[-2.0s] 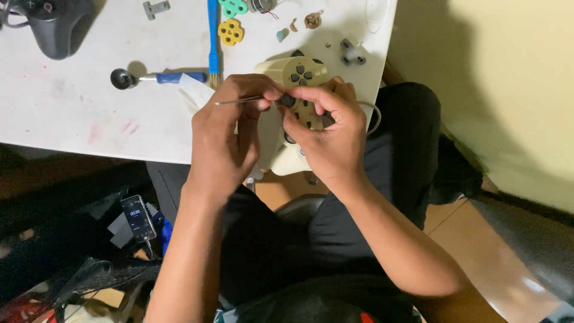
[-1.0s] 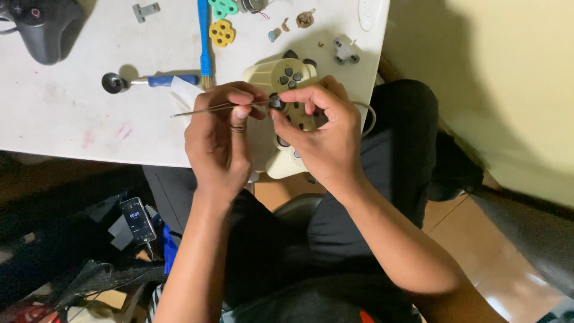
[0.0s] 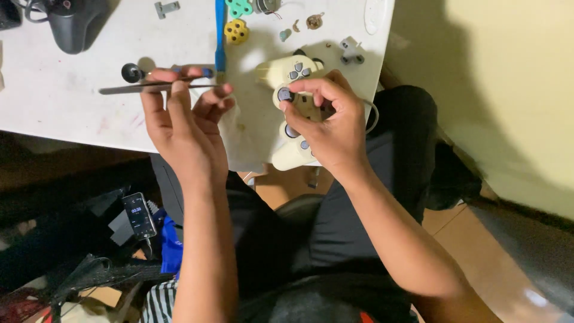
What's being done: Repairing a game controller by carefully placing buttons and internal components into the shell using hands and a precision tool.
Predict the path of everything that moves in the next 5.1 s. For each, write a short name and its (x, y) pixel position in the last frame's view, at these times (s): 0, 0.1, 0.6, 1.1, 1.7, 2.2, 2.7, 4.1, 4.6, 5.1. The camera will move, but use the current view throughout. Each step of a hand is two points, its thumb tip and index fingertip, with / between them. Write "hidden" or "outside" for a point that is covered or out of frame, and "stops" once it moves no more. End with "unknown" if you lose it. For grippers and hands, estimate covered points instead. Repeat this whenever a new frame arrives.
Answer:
cream game controller: (306, 108) (301, 109) (279, 103) (279, 103) (285, 90) (297, 86) (302, 83) (316, 76) (311, 79) (309, 83)
metal tweezers: (160, 88) (169, 102) (182, 111) (193, 112) (209, 146) (265, 160) (293, 153) hidden (266, 110) (276, 135)
worn brown rubber thumbstick cover: (291, 131) (291, 131) (291, 131) (291, 131) (296, 115) (300, 113) (308, 105) (316, 107) (309, 112) (312, 115)
left hand: (181, 84)/(180, 82) (196, 101)/(189, 98) (216, 104)/(197, 106) (227, 107)/(212, 109) (238, 130)/(249, 122) (271, 172)/(272, 147) (300, 159)/(304, 131) (299, 110)/(292, 123) (280, 99)/(281, 93) (286, 130)/(296, 122)
right hand: (285, 104)/(291, 92) (285, 108)/(289, 91) (276, 108)/(284, 75) (302, 86)/(286, 74) (296, 112)/(293, 97) (293, 119)/(303, 103) (302, 112)/(311, 89) (311, 115)/(313, 102) (302, 122)/(309, 102) (305, 123)/(312, 104)

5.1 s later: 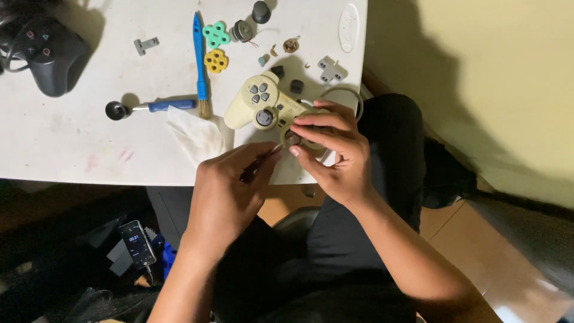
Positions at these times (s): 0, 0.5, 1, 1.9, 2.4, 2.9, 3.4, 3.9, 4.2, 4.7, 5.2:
metal tweezers: (260, 161) (277, 150) (269, 153) (264, 154) (266, 159) (265, 147) (264, 145) (269, 133) (270, 141) (271, 146) (272, 150)
worn brown rubber thumbstick cover: (294, 137) (293, 136) (293, 134) (288, 133) (285, 133) (284, 132) (283, 131) (280, 126) (281, 129) (280, 132) (279, 134)
left hand: (270, 155)/(279, 147) (281, 152)/(280, 149) (281, 146)/(285, 149) (276, 142)/(279, 141) (270, 146)/(274, 141) (274, 140)/(273, 143) (268, 149)/(267, 142) (250, 140)/(269, 122) (263, 146)/(273, 129) (271, 152)/(273, 136) (273, 155)/(272, 137)
right hand: (288, 146)/(293, 127) (290, 146)/(293, 130) (287, 143)/(293, 126) (288, 141)/(291, 125) (288, 140)/(288, 126) (283, 139)/(289, 128) (286, 138)/(279, 121) (284, 135)/(276, 123) (286, 131)/(273, 116) (295, 127)/(274, 118) (291, 126)/(272, 116)

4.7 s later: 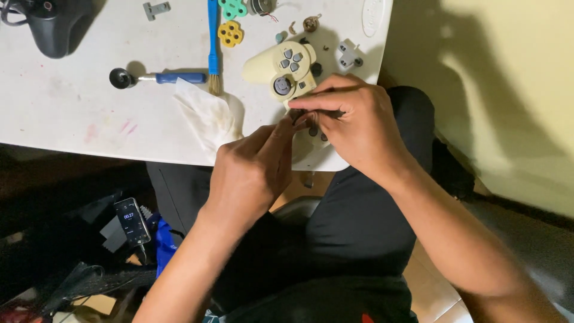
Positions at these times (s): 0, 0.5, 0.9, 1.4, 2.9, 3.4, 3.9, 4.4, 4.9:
metal tweezers: (286, 128) (287, 133) (264, 136) (260, 134) (262, 134) (248, 146) (253, 151) (259, 147) (238, 58)
worn brown rubber thumbstick cover: (297, 115) (296, 117) (290, 121) (285, 118) stops
left hand: (285, 135)/(290, 119) (287, 139)/(288, 120) (280, 135)/(281, 127) (274, 135)/(278, 120) (270, 139)/(268, 132) (252, 155)/(251, 146) (261, 162)/(261, 154) (276, 156)/(280, 142) (227, 66)/(232, 39)
right hand: (312, 112)/(292, 99) (307, 110)/(290, 97) (296, 118)/(290, 102) (297, 121)/(299, 104) (276, 129)/(278, 109) (279, 125)/(274, 108) (274, 142)/(273, 134) (291, 133)/(293, 136) (293, 131)/(298, 99)

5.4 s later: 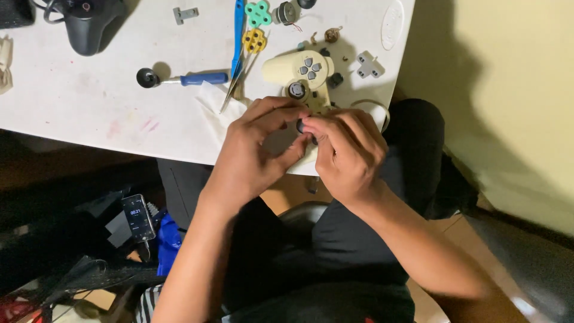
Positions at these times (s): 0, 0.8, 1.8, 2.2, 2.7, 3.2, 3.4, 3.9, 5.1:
cream game controller: (315, 100) (311, 101) (315, 106) (320, 106) (322, 108) (322, 107) (322, 109) (322, 109) (330, 111)
worn brown rubber thumbstick cover: (304, 126) (306, 119) (302, 118) (310, 117) (308, 122) (309, 124) (311, 127) (315, 130) (365, 50)
left hand: (309, 140)/(308, 114) (305, 136)/(269, 84) (306, 129)/(272, 101) (311, 132)/(301, 117) (306, 135)/(299, 132) (304, 135)/(299, 124) (305, 138)/(299, 124) (306, 136)/(302, 119) (316, 138)/(307, 132)
right hand: (319, 113)/(306, 120) (305, 114)/(301, 111) (297, 113)/(302, 113) (312, 108)/(309, 106) (315, 133)/(295, 114) (314, 132)/(299, 113) (319, 117)/(304, 119) (319, 132)/(319, 128) (364, 59)/(379, 33)

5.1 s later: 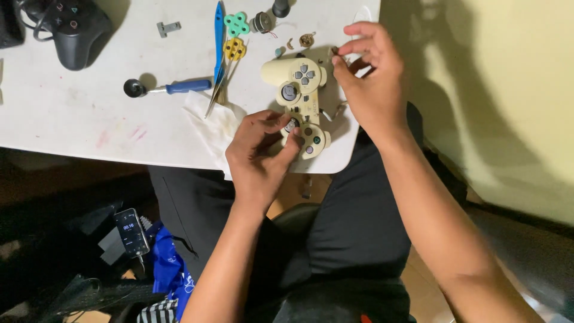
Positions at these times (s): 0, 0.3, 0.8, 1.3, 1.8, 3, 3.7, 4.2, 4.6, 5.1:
stained white tissue: (212, 128) (212, 128) (212, 128) (212, 128) (212, 128) (301, 110) (295, 121) (279, 141) (250, 137) (209, 128)
worn brown rubber thumbstick cover: (335, 51) (316, 35) (310, 40) stops
left hand: (296, 133)/(288, 128) (292, 130)/(282, 134) (282, 133)/(285, 117) (281, 133)/(286, 118) (206, 133)/(207, 119) (294, 127)/(295, 131) (301, 125)/(301, 117) (274, 110)/(281, 105) (237, 134)/(241, 121) (156, 110)/(165, 108)
right hand: (335, 59)/(345, 34) (328, 35)/(316, 31) (297, 129)/(288, 116) (293, 122)/(292, 115) (303, 129)/(301, 113) (301, 155)/(311, 138) (303, 152)/(310, 135) (300, 151)/(311, 134) (307, 150)/(318, 124) (320, 126)/(328, 124)

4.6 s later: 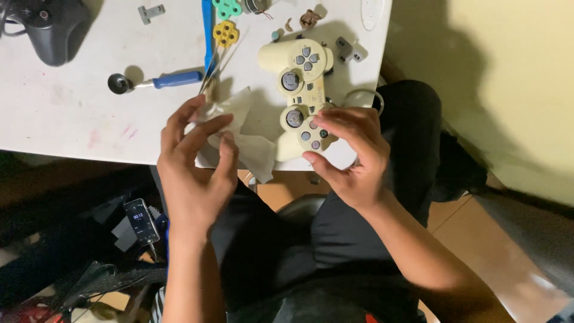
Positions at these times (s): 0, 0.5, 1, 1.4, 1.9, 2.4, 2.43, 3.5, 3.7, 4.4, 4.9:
metal tweezers: (213, 71) (213, 71) (213, 71) (221, 63) (226, 74) (251, 132) (252, 132) (260, 129) (260, 138) (266, 139) (266, 147)
stained white tissue: (239, 139) (194, 129) (174, 119) stops
left hand: (225, 135)/(230, 119) (134, 111)/(142, 109) (125, 151)/(105, 120) (220, 84)/(213, 63) (237, 86)/(230, 53) (265, 134)/(254, 104) (266, 134)/(257, 109) (267, 132)/(268, 121) (271, 139)/(274, 128) (281, 135)/(277, 133) (281, 135)/(276, 140)
right hand: (304, 151)/(317, 122) (320, 122)/(329, 121) (342, 129)/(345, 118) (293, 124)/(307, 108) (296, 118)/(296, 104) (296, 114)/(297, 107) (297, 114)/(297, 107) (293, 119)/(295, 113) (294, 119)/(296, 113) (292, 115)/(292, 112) (290, 113)/(290, 112)

